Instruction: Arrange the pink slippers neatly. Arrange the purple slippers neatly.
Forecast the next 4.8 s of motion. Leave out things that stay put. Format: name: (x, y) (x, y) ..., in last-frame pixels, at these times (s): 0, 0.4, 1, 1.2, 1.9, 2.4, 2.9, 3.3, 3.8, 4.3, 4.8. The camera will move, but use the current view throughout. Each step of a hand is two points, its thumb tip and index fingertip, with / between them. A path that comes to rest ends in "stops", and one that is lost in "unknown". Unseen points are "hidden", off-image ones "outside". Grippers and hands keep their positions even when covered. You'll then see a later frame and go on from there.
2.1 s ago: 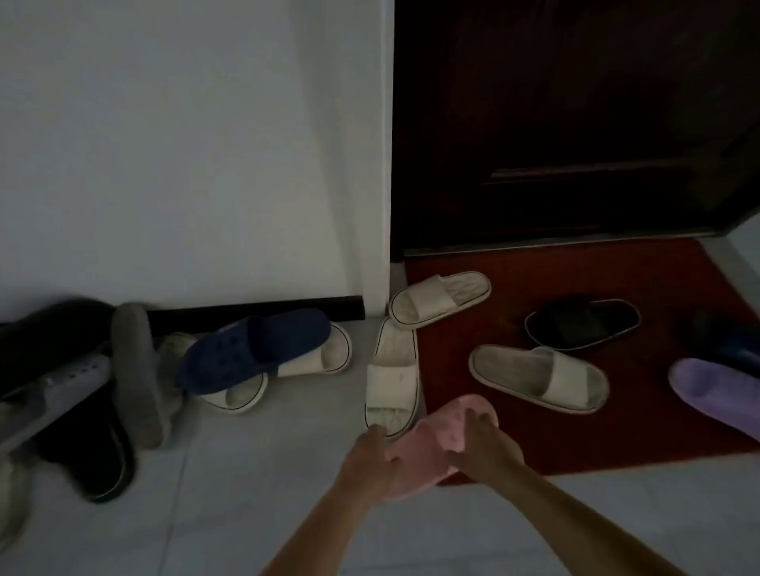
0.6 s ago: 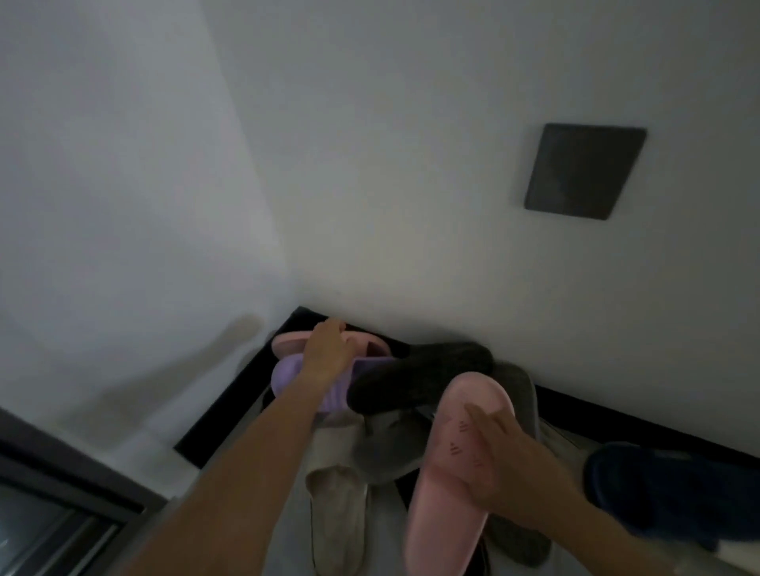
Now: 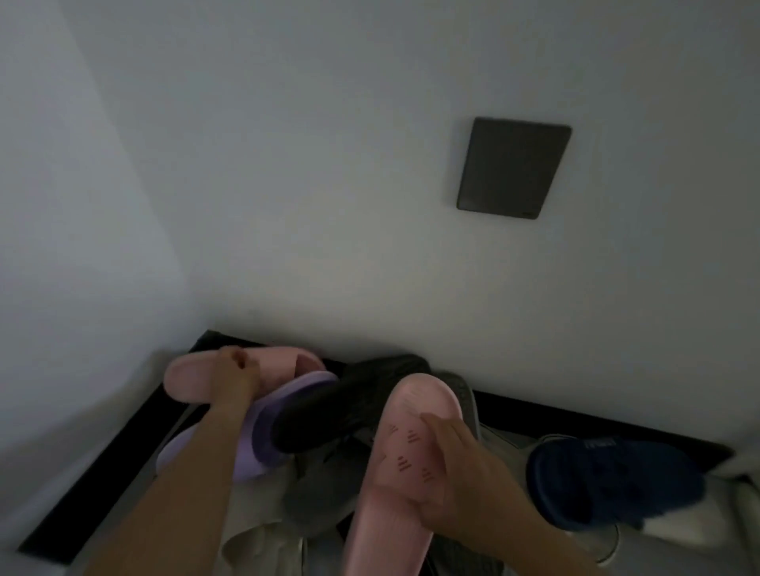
pink slipper: (401, 481) (436, 548) outside outside outside hidden hidden hidden hidden hidden hidden
pink slipper: (243, 373) (350, 446) outside outside outside outside stops
purple slipper: (247, 433) (247, 433) (247, 433) (247, 433) (247, 433) (247, 433) (240, 422) (217, 345) (651, 462) outside outside
left hand: (246, 361)/(242, 361) (317, 418)/(309, 385) outside outside outside (208, 563)/(195, 538) (234, 414)/(232, 419) (155, 332)/(175, 343) (630, 395)/(623, 428) outside outside
right hand: (411, 503)/(418, 406) (444, 562)/(475, 447) outside outside outside outside (378, 525)/(383, 489) (443, 543)/(441, 510) outside/(730, 572) outside outside

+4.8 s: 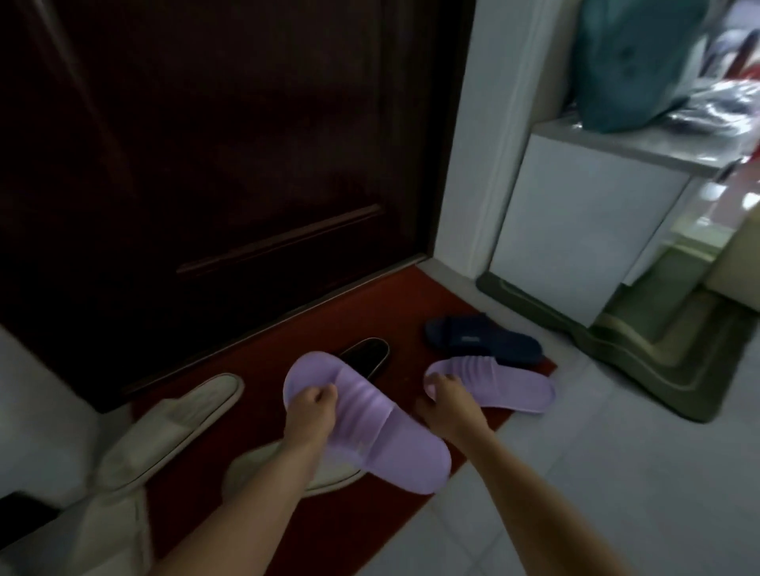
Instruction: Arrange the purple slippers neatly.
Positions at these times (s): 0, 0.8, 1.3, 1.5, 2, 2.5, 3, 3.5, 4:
purple slipper: (366, 423) (296, 545) outside hidden hidden hidden hidden hidden hidden
purple slipper: (492, 384) (343, 474) outside hidden hidden hidden hidden hidden hidden
left hand: (329, 386)/(337, 402) (262, 480)/(267, 494) outside unknown
right hand: (419, 396)/(425, 380) (341, 487)/(348, 518) outside unknown

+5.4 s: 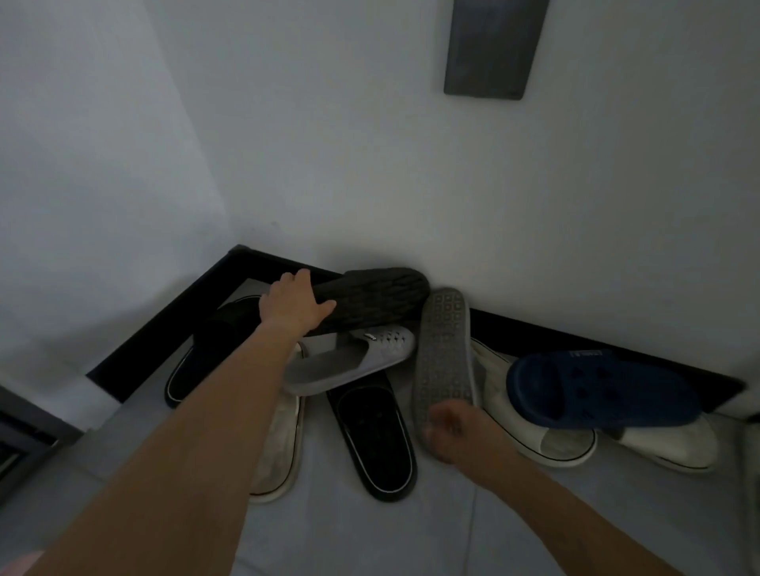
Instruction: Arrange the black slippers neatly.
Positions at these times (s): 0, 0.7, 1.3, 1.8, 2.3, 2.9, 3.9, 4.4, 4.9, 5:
black slipper with white trim: (356, 299) (442, 424) (460, 519) (458, 536) (450, 529) (430, 492) (503, 575) (461, 525) (423, 478) (416, 486)
black slipper with white trim: (373, 433) (373, 433) (373, 433) (373, 433) (373, 433) (373, 433) (413, 566) (524, 575) stops
left hand: (334, 301)/(305, 274) (425, 435)/(402, 390) (442, 524)/(415, 475) (326, 431)/(318, 431) (341, 428)/(335, 432) (210, 379)/(207, 380) (397, 565)/(386, 568) (309, 452)/(300, 479) (207, 407)/(194, 384) (206, 413)/(200, 394)
right hand: (425, 426)/(427, 414) (450, 435)/(451, 404) (481, 518)/(484, 491) (475, 555)/(484, 523) (470, 572)/(471, 533) (436, 494)/(439, 468) outside/(508, 568) unknown

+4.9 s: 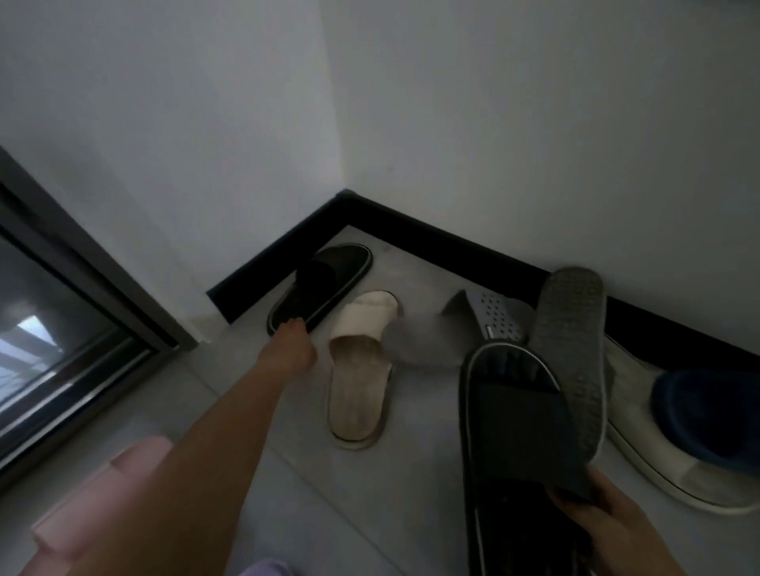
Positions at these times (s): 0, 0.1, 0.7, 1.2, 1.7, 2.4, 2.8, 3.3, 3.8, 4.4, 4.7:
black slipper with white trim: (525, 475) (517, 479) (505, 525) (488, 570) outside outside outside hidden hidden hidden hidden
black slipper with white trim: (318, 289) (322, 291) (297, 397) (284, 438) (429, 534) outside outside outside stops
left hand: (307, 346)/(296, 322) (305, 352)/(300, 332) (323, 457)/(306, 458) (284, 488)/(290, 468) outside/(425, 571) outside outside outside unknown
right hand: (550, 477)/(552, 449) (526, 483)/(528, 453) (519, 526)/(521, 479) (501, 527)/(500, 485) (582, 541)/(578, 499) outside outside unknown

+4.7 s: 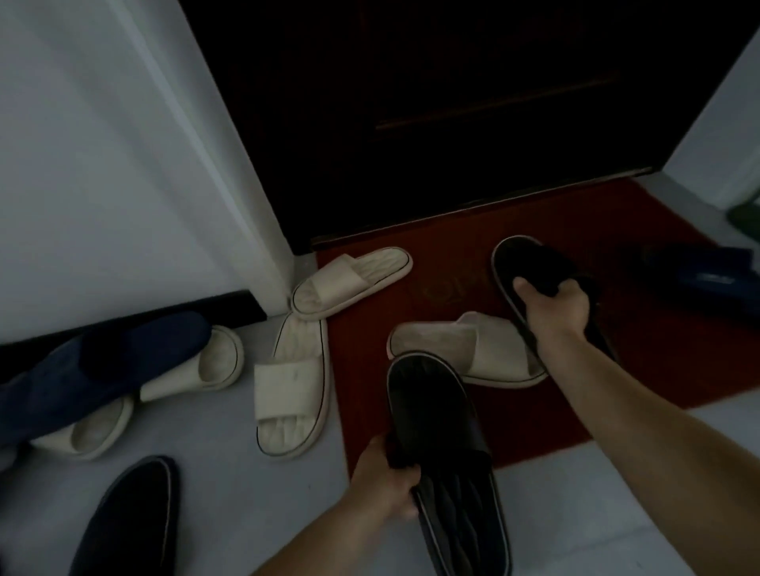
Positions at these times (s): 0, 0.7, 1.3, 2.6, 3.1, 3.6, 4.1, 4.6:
black slipper with white trim: (449, 469) (355, 469) (396, 574) (422, 453) (426, 437) (466, 425) stops
black slipper with white trim: (128, 523) (128, 523) (128, 523) (128, 523) (128, 523) (128, 523) outside (162, 575)
black slipper with white trim: (552, 303) outside outside (463, 560) (463, 560) (463, 560) (463, 560) hidden
left hand: (425, 464)/(404, 433) (268, 436)/(288, 432) (328, 514)/(311, 512) (371, 506)/(356, 459) (401, 522)/(385, 472) outside/(133, 560) outside/(69, 520) outside
right hand: (516, 273)/(551, 280) (288, 511)/(286, 525) (450, 557)/(428, 462) (452, 441)/(461, 456) (459, 421)/(473, 425) (150, 525)/(179, 529) (111, 556)/(127, 509) (128, 556)/(128, 480)

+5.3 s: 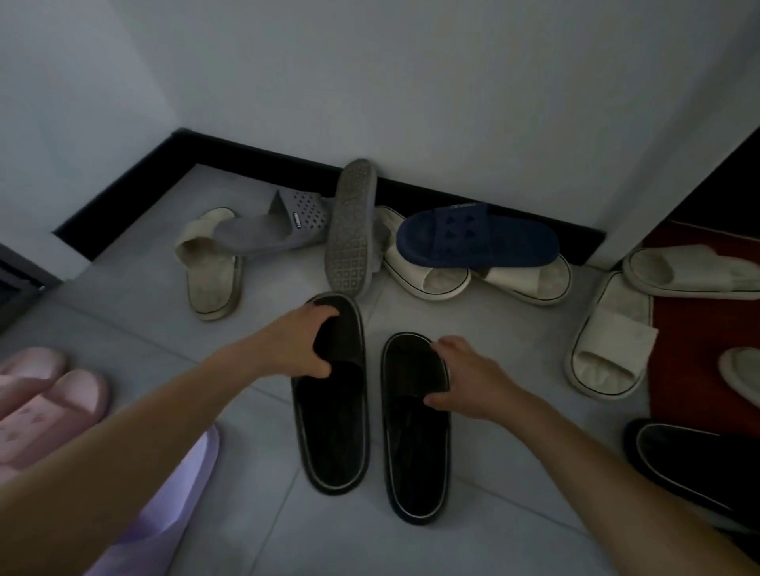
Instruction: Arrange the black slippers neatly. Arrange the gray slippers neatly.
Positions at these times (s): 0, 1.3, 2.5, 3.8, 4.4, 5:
black slipper with white trim: (331, 392) (305, 401) (298, 368) stops
black slipper with white trim: (416, 425) (367, 408) (361, 370) stops
gray perforated slipper: (353, 228) (353, 228) (329, 244) (329, 274) (343, 322) (548, 471)
gray perforated slipper: (273, 223) (273, 223) (273, 223) (282, 226) (296, 248) (459, 427)
left hand: (329, 369)/(335, 306) (316, 381)/(327, 331) (346, 240)/(346, 244) (303, 227)/(295, 226) (334, 241)/(323, 238) (499, 426)/(494, 417)
right hand: (420, 399)/(430, 335) (364, 386)/(373, 335) (364, 292)/(359, 284) (336, 259)/(342, 266) (371, 252)/(380, 267) (524, 392)/(542, 410)

